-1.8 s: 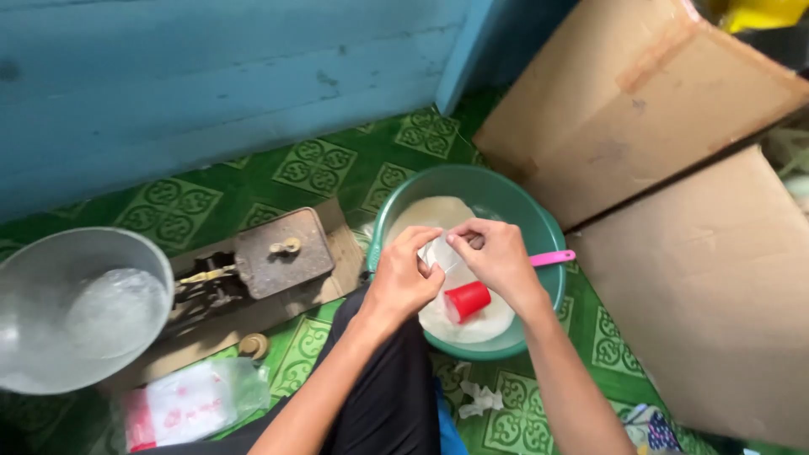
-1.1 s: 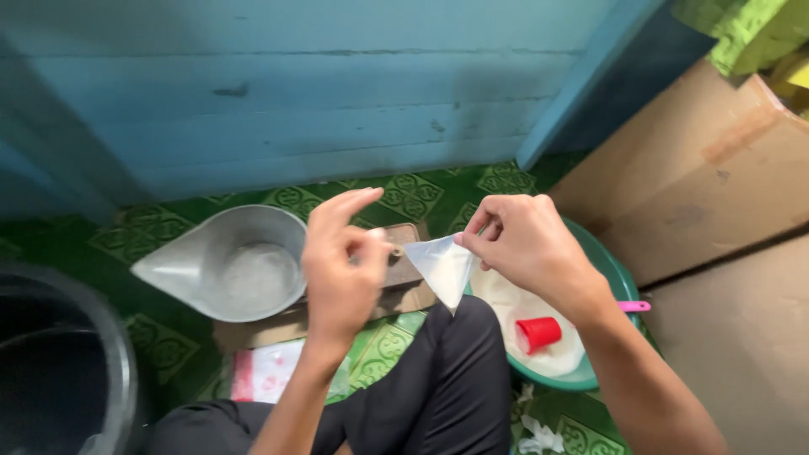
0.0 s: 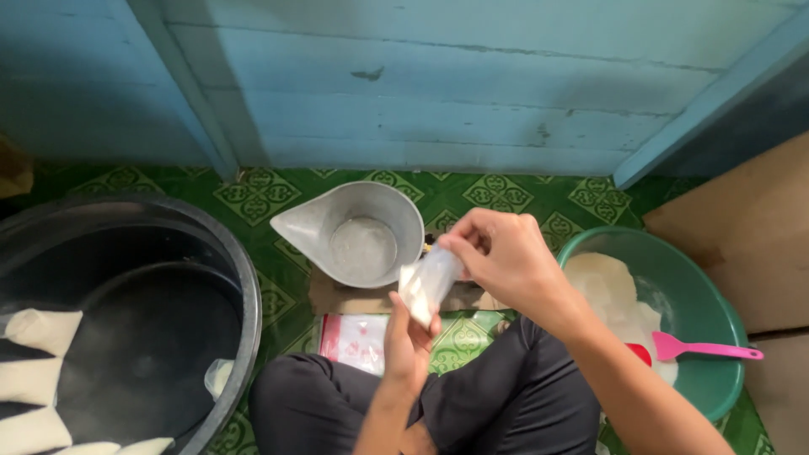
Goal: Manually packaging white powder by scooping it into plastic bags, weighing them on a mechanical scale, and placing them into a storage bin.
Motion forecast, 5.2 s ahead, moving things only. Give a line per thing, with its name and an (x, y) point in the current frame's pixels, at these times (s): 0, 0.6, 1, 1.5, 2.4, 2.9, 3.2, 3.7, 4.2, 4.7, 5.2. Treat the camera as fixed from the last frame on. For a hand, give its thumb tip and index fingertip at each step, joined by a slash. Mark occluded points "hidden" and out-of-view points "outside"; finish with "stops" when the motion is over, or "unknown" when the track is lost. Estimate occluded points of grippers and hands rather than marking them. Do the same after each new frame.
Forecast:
clear plastic bag of white powder: (425, 286) (382, 224) (384, 237) (410, 237) (397, 235) (408, 238) stops
left hand: (392, 296)/(426, 291) (373, 224)/(379, 205) (375, 237)/(371, 237) (401, 249)/(399, 243) (392, 255)/(390, 252) (402, 263)/(403, 254) (408, 265)/(404, 249) (407, 259)/(404, 256) (405, 265)/(401, 253) (400, 245)/(397, 234) (393, 250)/(400, 239)
right hand: (449, 244)/(451, 250) (389, 196)/(390, 200) (403, 211)/(406, 212) (434, 224)/(438, 225) (409, 214)/(404, 218) (418, 224)/(412, 225) (416, 241)/(416, 217) (412, 226)/(412, 224) (411, 231)/(411, 222) (407, 235)/(419, 212) (411, 251)/(420, 216)

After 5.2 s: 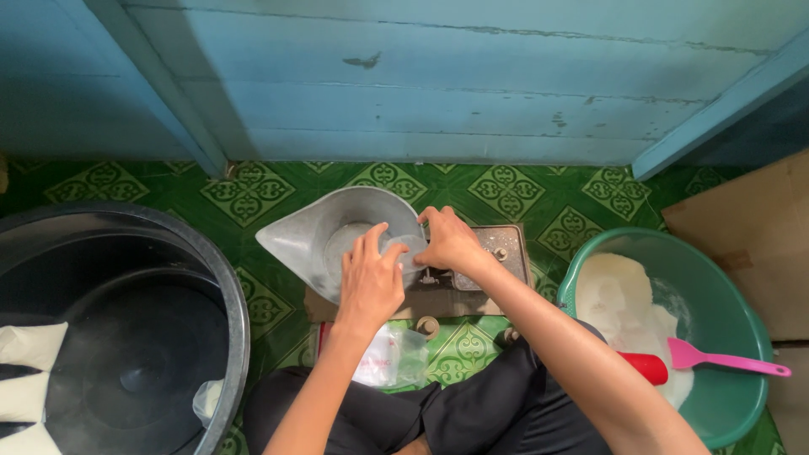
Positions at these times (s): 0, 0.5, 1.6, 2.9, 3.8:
left hand: (395, 267)/(403, 254) (395, 281)/(393, 259) (396, 283)/(390, 270) (424, 281)/(409, 245) (491, 399)/(480, 366)
right hand: (415, 264)/(425, 222) (401, 253)/(410, 236) (410, 236)/(410, 231) (429, 250)/(431, 233) (533, 272)/(529, 269)

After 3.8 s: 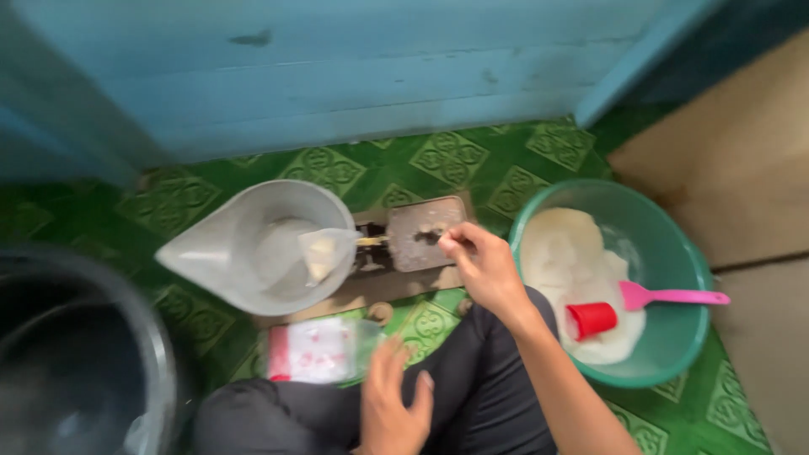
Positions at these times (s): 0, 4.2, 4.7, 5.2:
red plastic cup: (590, 320) (633, 292) (631, 295) (648, 262)
right hand: (448, 246)/(445, 243) (614, 303)/(642, 296) (624, 304)/(636, 296) (655, 270)/(650, 257)

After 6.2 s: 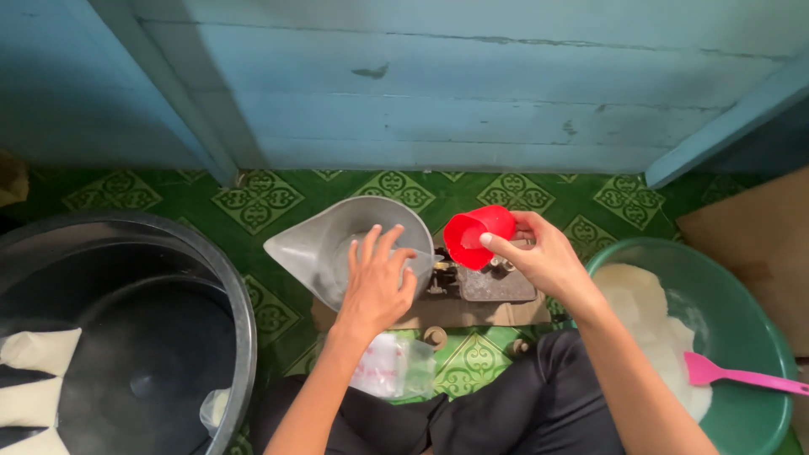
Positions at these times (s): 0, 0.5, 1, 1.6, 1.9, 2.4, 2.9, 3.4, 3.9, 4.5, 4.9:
red plastic cup: (479, 235) (452, 225) (445, 227) (433, 224) (434, 219) stops
left hand: (406, 273)/(411, 260) (404, 251)/(414, 254) (398, 254)/(412, 235) (410, 287)/(387, 243) (412, 290)/(387, 243) (438, 391)/(429, 349) (464, 425)/(462, 405) stops
right hand: (479, 243)/(506, 222) (449, 243)/(479, 207) (434, 247)/(473, 209) (428, 254)/(457, 202) (432, 252)/(457, 195) (436, 252)/(455, 194) stops

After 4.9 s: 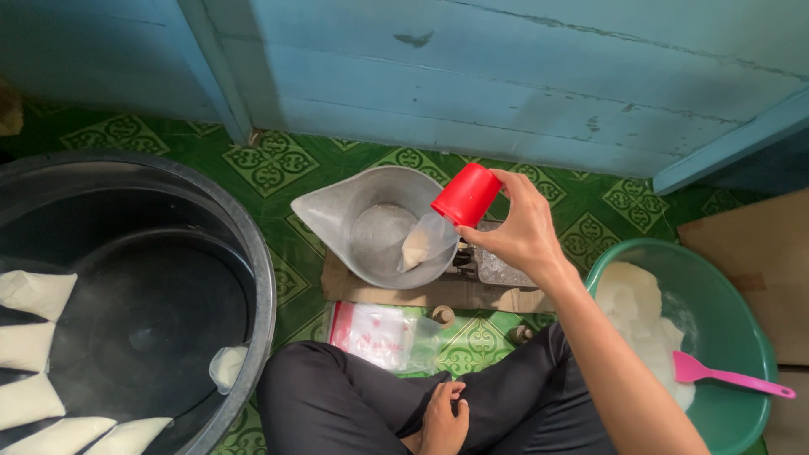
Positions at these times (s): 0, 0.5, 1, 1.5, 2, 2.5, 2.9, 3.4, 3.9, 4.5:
red plastic cup: (466, 196) (465, 198) (460, 199) (460, 199) (459, 200) (456, 201) (454, 202) (456, 202) (485, 203) (667, 269)
right hand: (465, 230)/(490, 173) (464, 231)/(491, 175) (462, 232)/(485, 176) (462, 231)/(487, 173) (462, 233)/(485, 176) (461, 232)/(484, 175) (460, 234)/(482, 175) (461, 232)/(484, 174) (489, 215)/(505, 188) (676, 281)/(655, 266)

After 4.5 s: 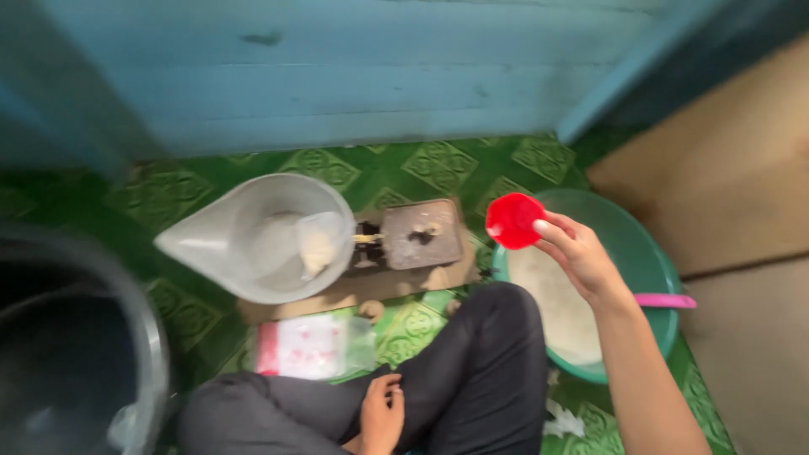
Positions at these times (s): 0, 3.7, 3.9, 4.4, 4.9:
clear plastic bag of white powder: (319, 243) (266, 255) (268, 299) (309, 351) (326, 330)
red plastic cup: (516, 220) (548, 317) stops
left hand: (397, 392)/(397, 378) outside/(296, 447) (316, 402)/(230, 399) (329, 405)/(297, 382) (349, 401)/(329, 380)
right hand: (544, 227)/(531, 216) (262, 260)/(262, 256) (257, 309)/(251, 306) outside/(275, 361) (365, 366)/(348, 333)

